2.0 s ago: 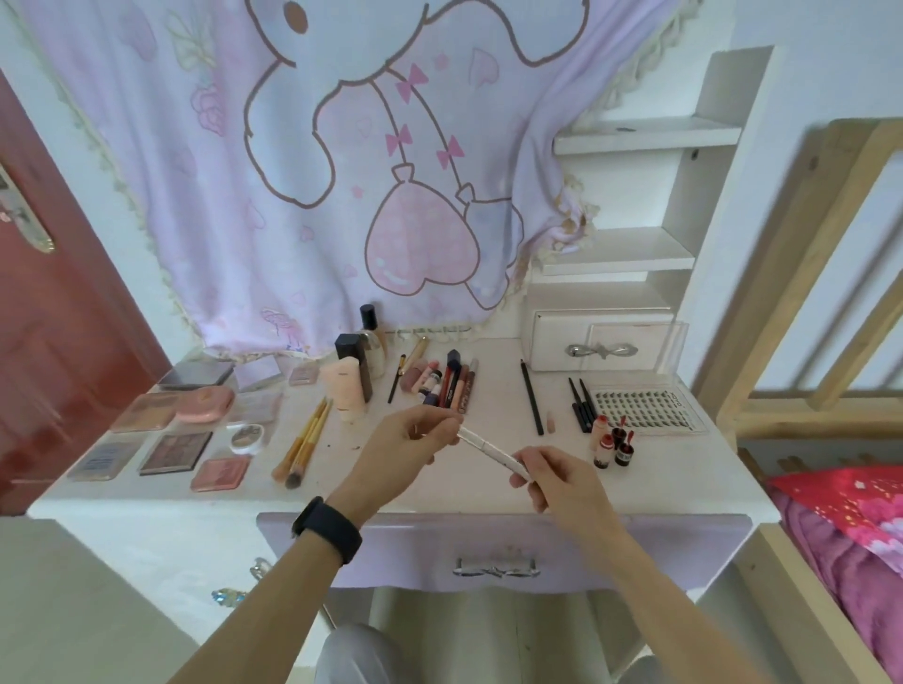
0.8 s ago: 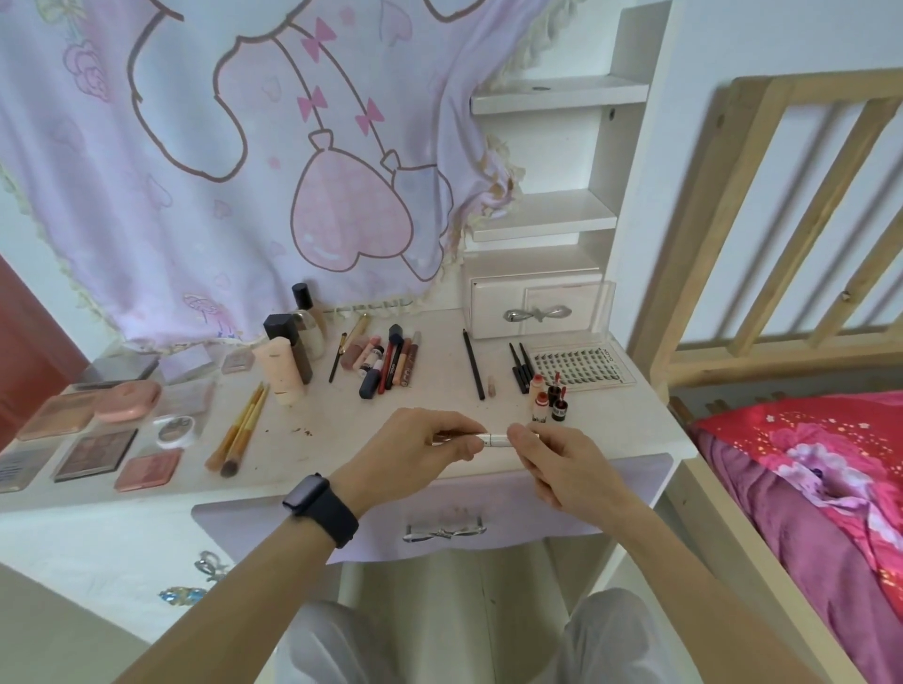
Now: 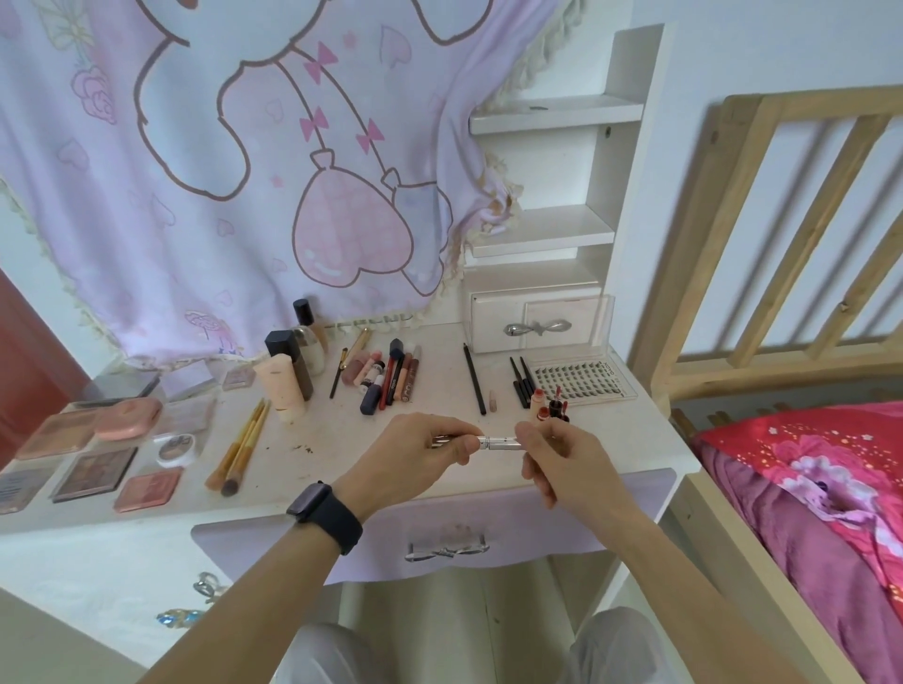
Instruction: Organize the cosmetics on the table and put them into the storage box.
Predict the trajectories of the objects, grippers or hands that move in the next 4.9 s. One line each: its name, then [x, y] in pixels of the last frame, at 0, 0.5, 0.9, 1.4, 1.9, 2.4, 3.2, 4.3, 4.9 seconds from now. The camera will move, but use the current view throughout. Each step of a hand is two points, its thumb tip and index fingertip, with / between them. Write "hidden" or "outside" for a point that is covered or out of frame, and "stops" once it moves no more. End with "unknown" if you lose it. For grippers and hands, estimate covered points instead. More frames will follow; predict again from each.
silver mascara tube: [463, 441] [466, 426] [477, 419] [487, 416] [479, 413] [481, 414] [473, 404] [514, 387] [513, 387]
silver-handled mascara wand: [508, 444] [525, 425] [539, 419] [552, 419] [557, 412] [571, 411] [581, 398] [608, 387] [569, 366]
left hand: [475, 434]/[485, 438] [482, 420]/[493, 421] [494, 412]/[502, 411] [503, 412]/[511, 406] [490, 407]/[503, 406] [491, 408]/[503, 410] [472, 383]/[473, 387] [527, 367]/[503, 389] [574, 375]/[568, 366]
right hand: [515, 425]/[517, 446] [522, 433]/[517, 412] [527, 420]/[525, 397] [538, 409]/[528, 414] [557, 414]/[545, 403] [574, 411]/[566, 400] [595, 411]/[576, 401] [615, 398]/[602, 395] [567, 381]/[547, 373]

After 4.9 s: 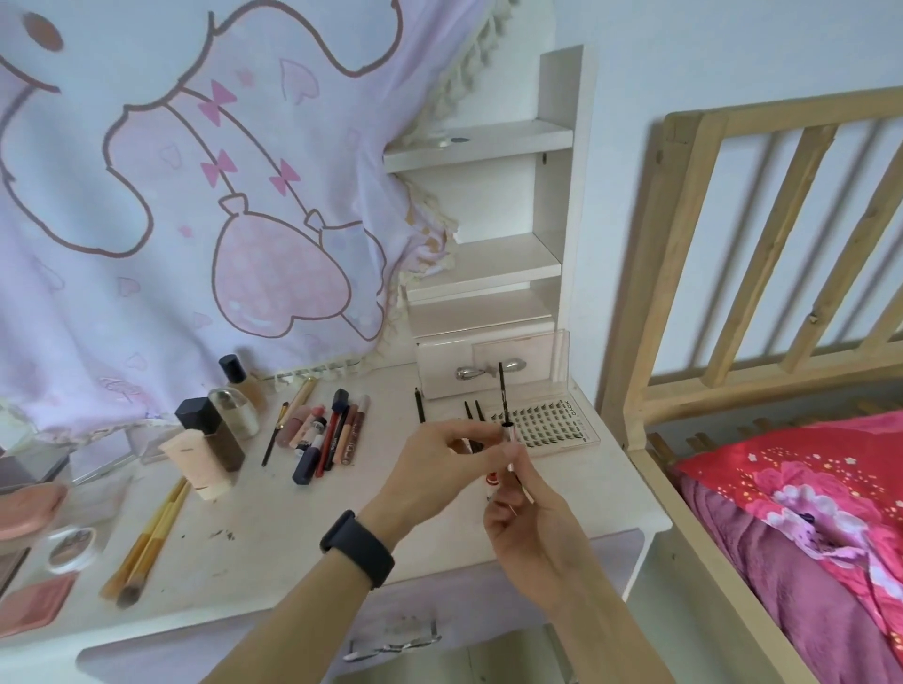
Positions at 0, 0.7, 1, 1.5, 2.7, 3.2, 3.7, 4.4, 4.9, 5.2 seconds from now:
silver-handled mascara wand: [509, 430] [440, 433] [453, 437] stops
brown lip gloss tube: [353, 437] [353, 437] [353, 437] [353, 437] [353, 437] [353, 437] [363, 427] [359, 509] [433, 536] [448, 540]
white-handled lip gloss applicator: [363, 403] [363, 403] [363, 403] [363, 403] [363, 403] [363, 403] [375, 406] [404, 469] [474, 531] [489, 531]
left hand: [513, 442]/[508, 430] [448, 429]/[439, 444] [459, 434]/[444, 446] [469, 436]/[443, 446] [373, 449]/[376, 444] [346, 460]/[332, 451] [349, 439]/[341, 427] [337, 534]/[329, 528] [407, 543]/[412, 531] [428, 549]/[428, 533]
right hand: [508, 448]/[488, 436] [569, 483]/[566, 478] [559, 498]/[563, 483] [559, 503]/[564, 485] [479, 554]/[476, 534] [390, 535]/[394, 508] [389, 535]/[392, 507] [387, 487]/[397, 477] [465, 515]/[460, 566] [480, 530]/[480, 557]

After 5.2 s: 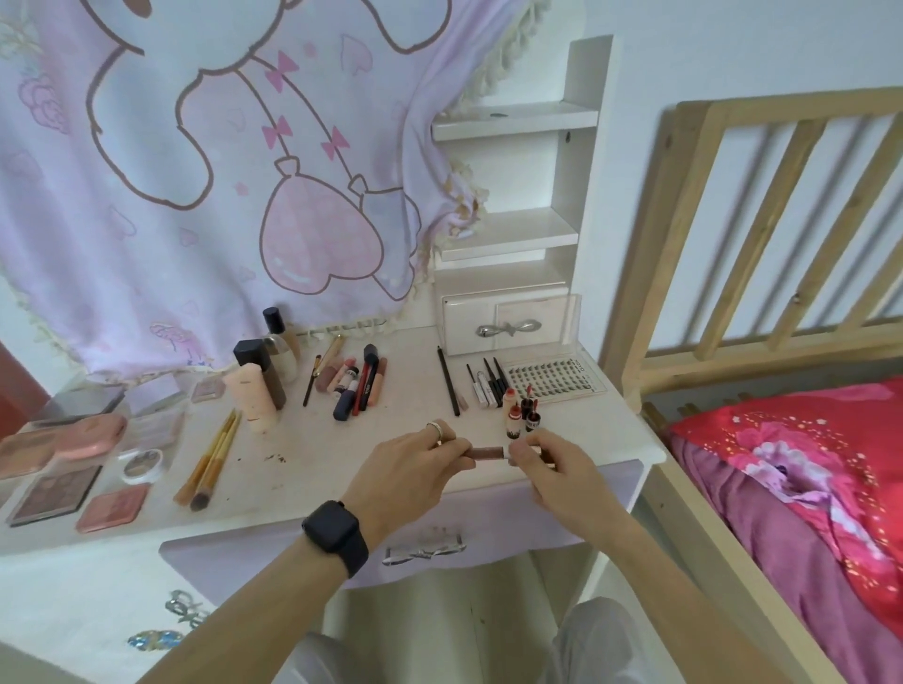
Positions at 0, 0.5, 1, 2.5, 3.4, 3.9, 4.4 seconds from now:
brown lip gloss tube: [483, 453] [475, 450] [480, 441] [456, 436] [452, 432] [424, 407] [457, 447]
white-handled lip gloss applicator: [514, 453] [509, 450] [512, 442] [499, 438] [531, 431] [555, 420] [504, 448]
left hand: [469, 454]/[465, 448] [456, 452]/[457, 444] [452, 451]/[472, 425] [432, 437]/[444, 422] [427, 432]/[443, 417] [410, 417]/[418, 404] [463, 429]/[455, 434]
right hand: [511, 443]/[511, 464] [507, 452]/[511, 433] [513, 426]/[512, 425] [501, 433]/[496, 433] [547, 436]/[532, 424] [565, 430]/[558, 418] [506, 451]/[500, 453]

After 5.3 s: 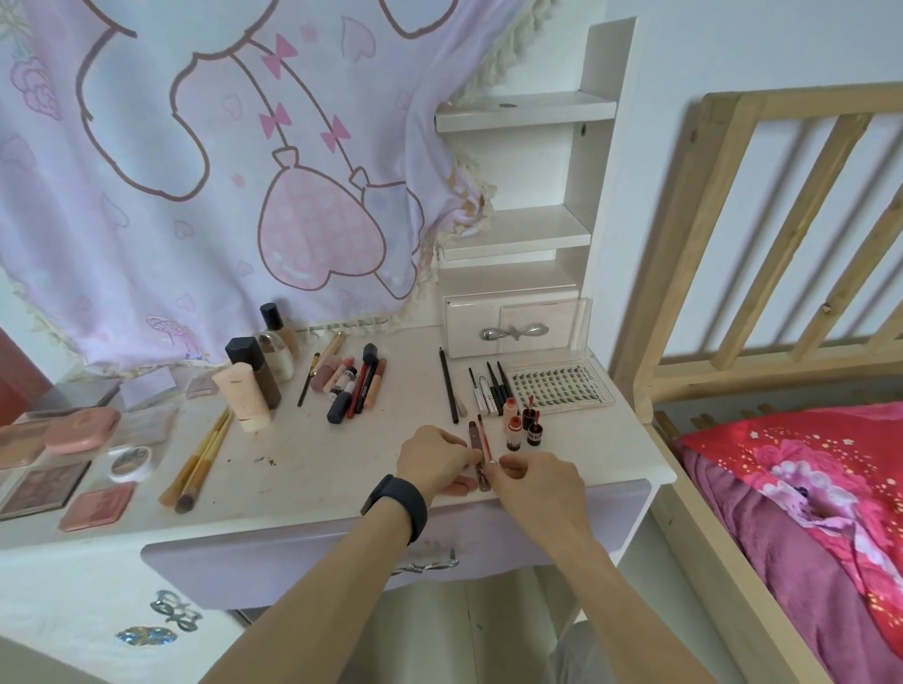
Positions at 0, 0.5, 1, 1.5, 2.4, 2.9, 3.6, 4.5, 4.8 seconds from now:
peach lip gloss tube: [374, 392] [374, 392] [374, 392] [374, 392] [400, 435] [490, 500] [469, 497] [458, 486] [449, 477]
mauve-handled lip gloss applicator: [381, 367] [381, 367] [381, 367] [381, 367] [442, 429] [516, 505] [495, 498] [496, 488] [503, 475]
left hand: [482, 455]/[470, 450] [482, 454]/[471, 450] [400, 432]/[397, 411] [370, 392]/[361, 372] [374, 435]/[369, 433] [475, 516]/[484, 496] [461, 498]/[462, 489] [444, 483]/[446, 473] [438, 472]/[443, 461]
right hand: [491, 458]/[494, 465] [496, 460]/[494, 458] [468, 460]/[457, 440] [363, 467]/[373, 427] [443, 408]/[438, 422] [522, 491]/[501, 509] [499, 509]/[499, 483] [497, 468]/[491, 493] [511, 483]/[496, 468]

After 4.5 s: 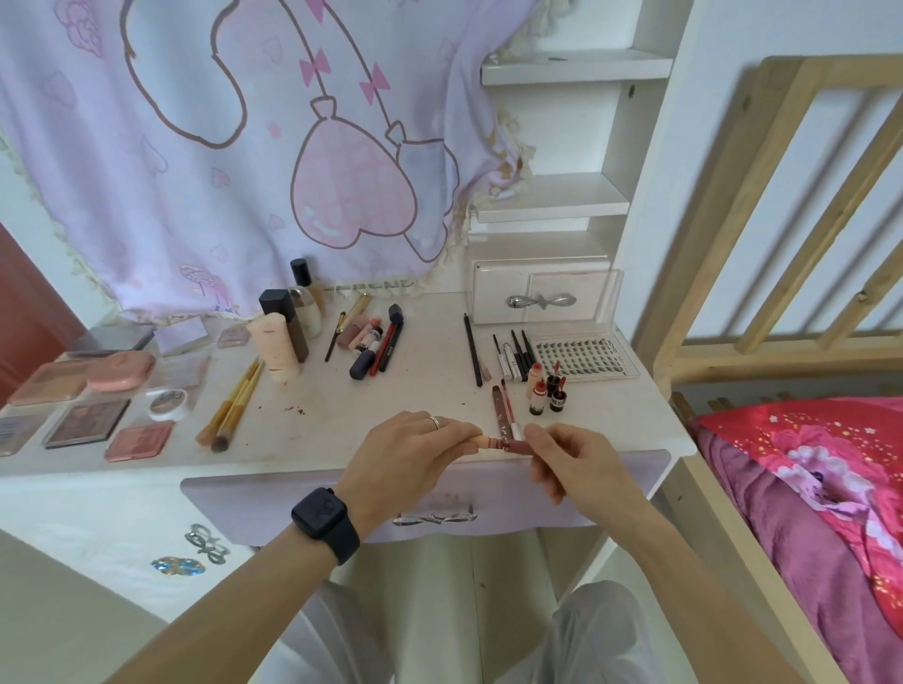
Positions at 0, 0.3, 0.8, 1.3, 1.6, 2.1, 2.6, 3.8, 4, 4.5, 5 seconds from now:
peach lip gloss tube: [484, 443] [476, 433] [469, 420] [472, 412] [473, 414] [455, 418] [436, 428] [474, 422] [479, 422] [484, 422] [487, 423]
mauve-handled lip gloss applicator: [521, 447] [528, 435] [562, 427] [554, 427] [548, 429] [549, 440] [474, 413] [493, 429] stops
left hand: [474, 436]/[473, 429] [470, 424]/[471, 417] [464, 419]/[471, 411] [463, 414]/[473, 406] [466, 414]/[476, 406] [461, 396]/[459, 406] [447, 408]/[425, 421] [484, 413]/[468, 429] [489, 413]/[473, 428] stops
right hand: [525, 426]/[518, 449] [537, 441]/[523, 426] [572, 429]/[561, 417] [562, 430]/[551, 417] [555, 433]/[544, 419] [551, 446]/[543, 440] [474, 410]/[477, 414] [520, 454]/[533, 433] stops

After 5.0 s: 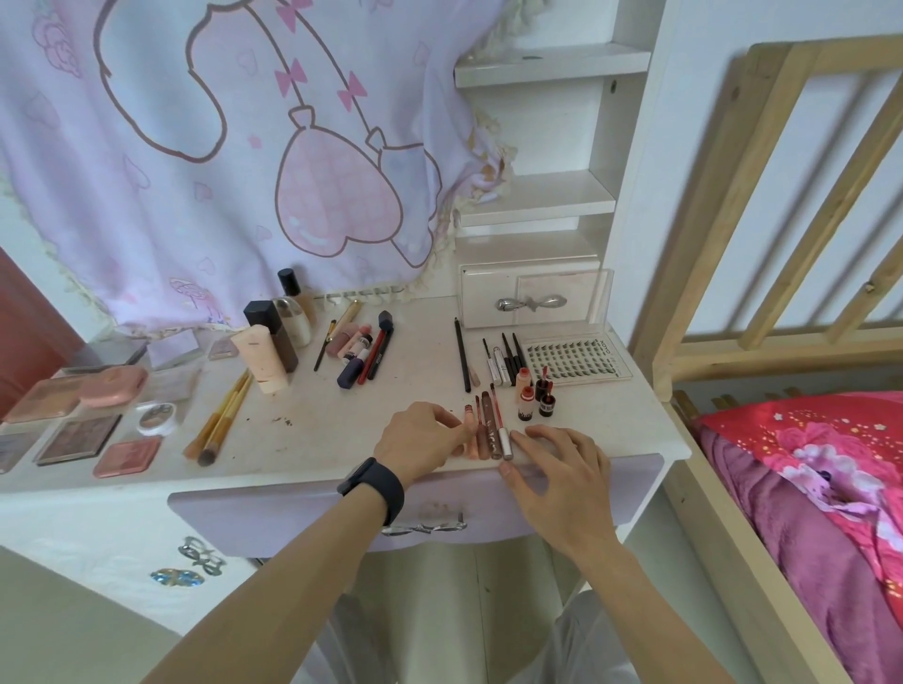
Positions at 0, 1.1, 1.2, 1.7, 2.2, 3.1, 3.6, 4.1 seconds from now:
black eyeliner pen: [378, 357] [378, 357] [389, 338] [379, 336] [421, 380] [547, 422] [508, 397] [469, 391]
black eyeliner cap: hidden hidden hidden [380, 296] [405, 335] [418, 431] [452, 412] [455, 391]
left hand: [478, 417]/[462, 431] [388, 348]/[373, 340] [386, 346]/[374, 337] [377, 322]/[380, 336] [392, 361]/[385, 354] [412, 427]/[423, 427] [465, 406]/[456, 403] [474, 379]/[466, 376]
right hand: [508, 465]/[515, 438] [368, 416]/[379, 379] [368, 415]/[379, 378] [373, 404]/[383, 380] [433, 411]/[425, 419] [581, 418]/[569, 425] [516, 438]/[510, 421] [499, 427]/[494, 418]

